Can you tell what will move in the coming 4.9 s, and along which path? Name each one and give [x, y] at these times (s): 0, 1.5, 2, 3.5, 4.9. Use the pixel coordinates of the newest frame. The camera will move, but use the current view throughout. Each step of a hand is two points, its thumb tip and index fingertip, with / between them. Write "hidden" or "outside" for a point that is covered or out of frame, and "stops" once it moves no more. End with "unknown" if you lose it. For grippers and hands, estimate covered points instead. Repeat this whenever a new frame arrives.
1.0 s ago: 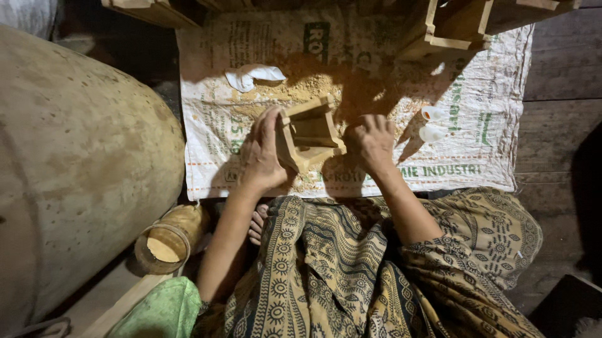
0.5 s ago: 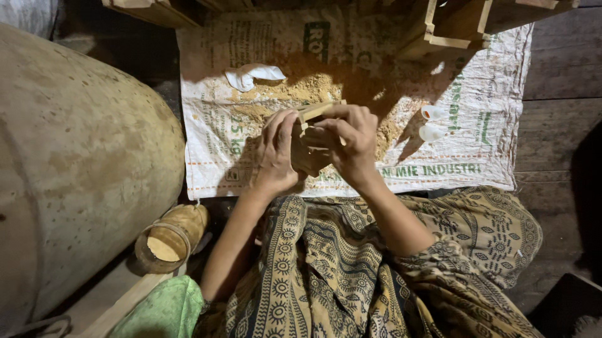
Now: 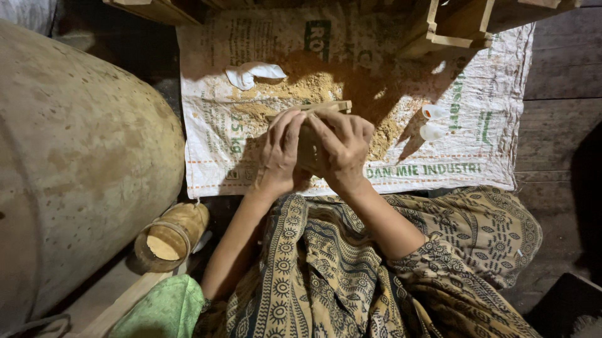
left hand: [307, 156]/[305, 114] [287, 162]/[283, 113] [286, 160]/[294, 115] [284, 157]/[269, 108] [291, 156]/[291, 111]
right hand: [311, 132]/[310, 122] [357, 132]/[356, 132] [307, 130]/[307, 126] [367, 157]/[369, 157] [325, 167]/[315, 165]

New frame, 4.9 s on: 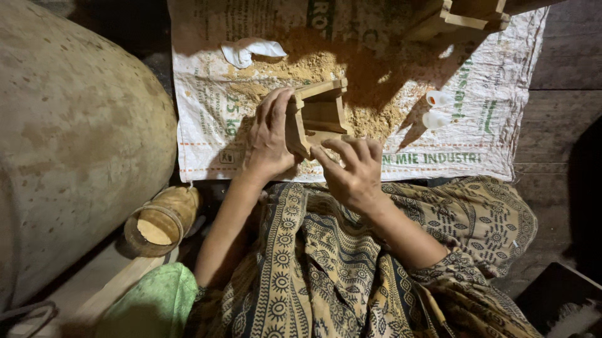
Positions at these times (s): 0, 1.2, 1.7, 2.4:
hollow square wooden holder: [318, 119] [312, 121] [312, 128] [312, 129]
right hand: [325, 153]/[315, 150] [365, 130]/[365, 128] [307, 107]/[311, 107] [300, 103]/[304, 97]

